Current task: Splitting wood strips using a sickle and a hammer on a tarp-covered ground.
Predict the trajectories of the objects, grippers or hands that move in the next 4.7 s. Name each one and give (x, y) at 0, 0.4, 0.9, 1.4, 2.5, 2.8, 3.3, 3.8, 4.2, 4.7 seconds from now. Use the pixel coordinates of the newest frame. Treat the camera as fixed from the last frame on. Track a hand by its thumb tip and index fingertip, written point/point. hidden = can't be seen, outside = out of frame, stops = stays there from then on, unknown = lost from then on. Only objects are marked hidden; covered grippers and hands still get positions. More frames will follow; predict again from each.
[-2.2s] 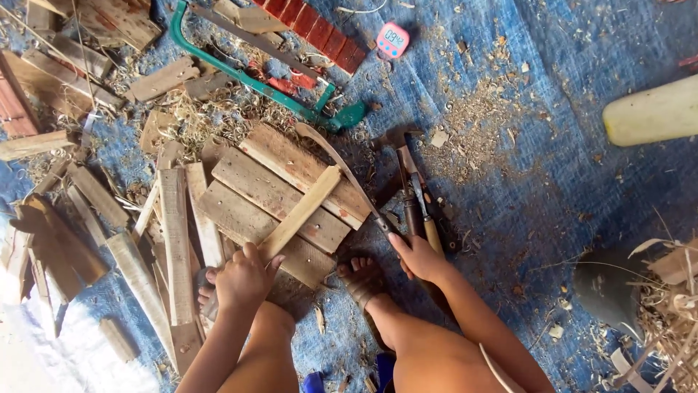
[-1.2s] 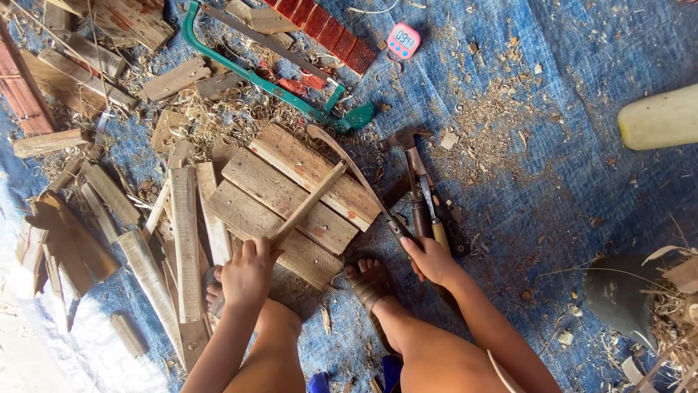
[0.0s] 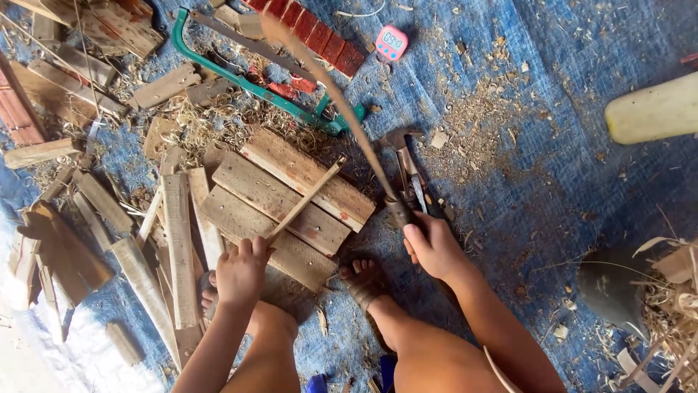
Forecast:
curved sickle: (354, 129) (353, 182) (349, 182) (348, 145) (347, 178) (351, 168) (346, 145) (350, 180) (346, 179) (380, 114)
left hand: (274, 252)/(257, 251) (274, 251)/(258, 251) (276, 252)/(258, 253) (278, 253)/(262, 254) (281, 253)/(266, 257) (282, 254)/(267, 256) (277, 252)/(261, 255) (277, 247)/(264, 252) (292, 258)/(275, 259) (281, 252)/(263, 255)
right hand: (406, 223)/(406, 246) (393, 233)/(401, 256) (383, 229)/(403, 239) (399, 221)/(400, 231) (381, 219)/(402, 227) (386, 209)/(400, 221) (393, 214)/(395, 230) (385, 227)/(401, 240) (376, 220)/(397, 225) (412, 202)/(402, 216)

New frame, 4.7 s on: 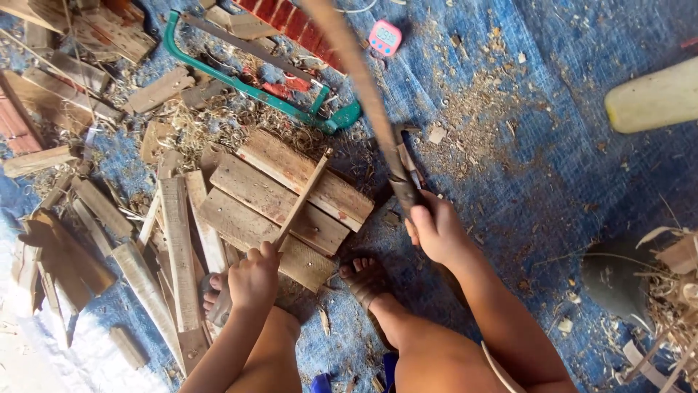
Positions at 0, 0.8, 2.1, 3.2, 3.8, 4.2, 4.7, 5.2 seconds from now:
curved sickle: (376, 115) (344, 178) (350, 184) (350, 186) (349, 189) (346, 188) (340, 174) (380, 164)
flat light wood strip with notched end: (302, 199) (301, 201) (305, 205) (305, 209) (299, 225) (304, 236) (269, 234) (270, 233)
left hand: (283, 256)/(264, 259) (280, 254)/(267, 259) (276, 251)/(265, 258) (278, 253)/(265, 263) (279, 281)/(264, 299) (295, 290)/(292, 320) (216, 296)/(212, 294) (172, 340)/(143, 346)
right hand: (412, 201)/(402, 216) (382, 222)/(399, 230) (388, 231)/(401, 254) (387, 231)/(400, 249) (386, 233)/(404, 241) (379, 232)/(395, 238) (372, 229)/(373, 257) (397, 236)/(402, 237)

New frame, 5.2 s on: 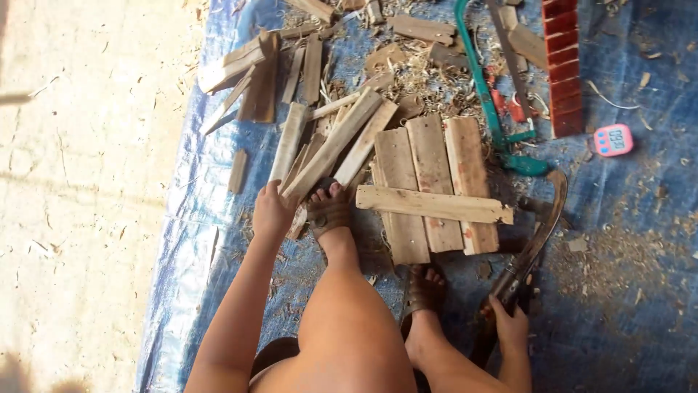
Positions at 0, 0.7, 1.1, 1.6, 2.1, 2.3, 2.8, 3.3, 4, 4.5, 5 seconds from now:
curved sickle: (540, 238) (527, 231) (526, 232) (529, 238) (525, 241) (524, 241) (523, 255) (536, 235) (458, 210) (456, 225) (459, 216)
long tan wood strip: (333, 144) (333, 144) (333, 144) (332, 135) (336, 134) (326, 143) (329, 149) (431, 170) (456, 174) (447, 191) (440, 189)
left hand: (295, 197)/(277, 182) (311, 209)/(306, 197) (307, 207)/(304, 191) (270, 158)/(281, 159) (295, 176)/(278, 152) (298, 183)/(278, 189) (298, 179)/(291, 190) (440, 205)/(441, 183) (480, 212)/(459, 205) (470, 224)/(449, 232) (451, 206)/(487, 207)
right hand: (493, 299)/(492, 303) (485, 291)/(485, 296) (483, 289)/(483, 296) (487, 294)/(485, 299) (486, 294)/(483, 299) (485, 296)/(484, 300) (485, 306)/(485, 309) (503, 305)/(490, 311) (474, 283)/(477, 281) (469, 283)/(469, 281) (470, 277)/(466, 278)

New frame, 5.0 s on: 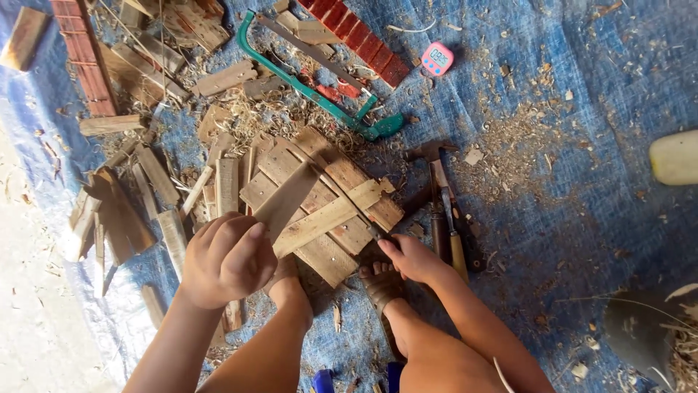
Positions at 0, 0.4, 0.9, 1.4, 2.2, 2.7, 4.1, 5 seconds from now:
curved sickle: (347, 199) (348, 193) (350, 201) (339, 201) (351, 196) (360, 186) (347, 186) (332, 188)
long tan wood strip: (284, 205) (290, 202) (288, 204) (294, 195) (287, 186) (290, 187) (293, 181) (301, 182)
left hand: (258, 231)/(260, 222) (260, 238)/(272, 235) (273, 244)/(265, 227) (276, 235)/(258, 211) (280, 209)/(230, 183) (279, 210)/(242, 183) (268, 198)/(255, 199) (279, 208)/(269, 201)
right hand: (386, 241)/(393, 240) (390, 239)/(394, 247) (383, 246)/(392, 263) (392, 254)/(395, 264) (391, 240)/(398, 236) (397, 232)/(404, 240) (378, 235)/(391, 235) (382, 244)/(393, 237)

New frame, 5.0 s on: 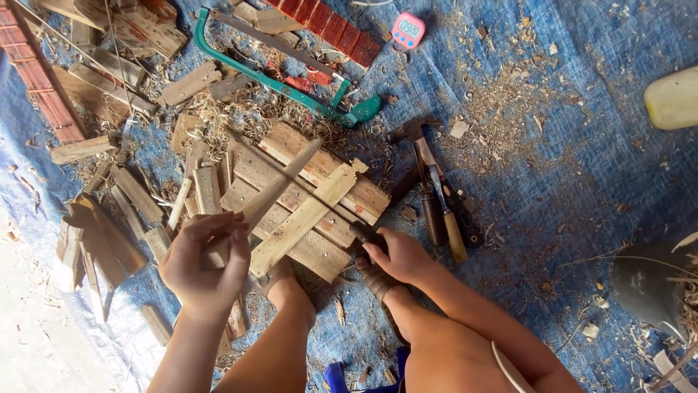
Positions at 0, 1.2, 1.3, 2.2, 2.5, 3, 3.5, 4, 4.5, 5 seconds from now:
curved sickle: (311, 193) (308, 206) (298, 214) (308, 216) (306, 215) (305, 200) (321, 200) (330, 200) (328, 194) (315, 195)
long tan wood strip: (269, 194) (251, 205) (249, 206) (253, 202) (250, 205) (245, 202) (245, 200) (239, 209) stops
left hand: (242, 228)/(231, 222) (212, 228)/(141, 196) (209, 228)/(141, 196) (219, 226)/(208, 215) (219, 226)/(208, 217) (201, 224)/(193, 214) (201, 213)/(193, 206) (205, 211)/(197, 207) (200, 216)/(195, 204) (191, 213)/(190, 198)
right hand: (366, 244)/(379, 234) (371, 256)/(382, 243) (370, 260)/(379, 250) (373, 260)/(386, 247) (369, 260)/(381, 250) (362, 242)/(368, 243) (360, 240)/(369, 233) (365, 241)/(377, 249) (365, 234)/(378, 236) (363, 240)/(381, 236)

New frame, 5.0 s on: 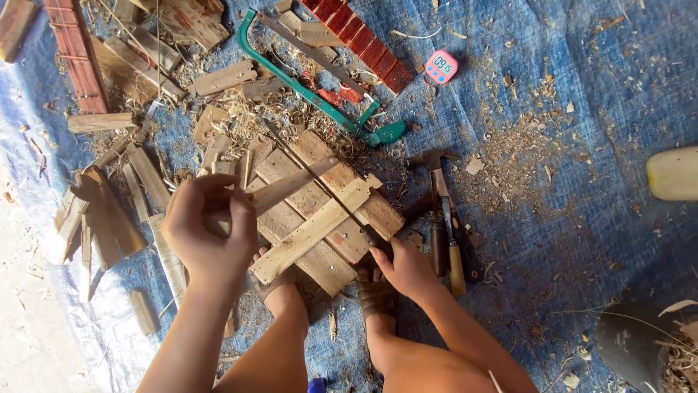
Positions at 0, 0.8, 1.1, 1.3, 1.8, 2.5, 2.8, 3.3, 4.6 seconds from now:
curved sickle: (333, 196) (342, 188) (335, 194) (319, 207) (347, 202) (356, 181) (354, 188) (353, 190) (352, 184)
long tan wood strip: (276, 194) (281, 193) (275, 200) (286, 206) (293, 212) (269, 206) (239, 218) (220, 200) (216, 209)
pale tapered wood strip: (170, 260) (170, 260) (170, 260) (170, 260) (170, 260) (170, 260) (170, 260) (170, 260) (139, 270)
left hand: (231, 194)/(232, 180) (238, 200)/(237, 184) (255, 224)/(209, 176) (273, 250)/(257, 221) (281, 256)/(277, 231) (253, 250)/(233, 219) (190, 292)/(212, 288) (215, 260)/(239, 263) (177, 336)/(159, 318)
right hand: (375, 247)/(391, 246) (371, 235)/(385, 241) (371, 249)/(378, 259) (377, 263)/(383, 263) (385, 243)/(394, 257) (394, 242)/(397, 267) (391, 247)/(393, 259) (395, 246)/(397, 259) (394, 242)/(394, 258)

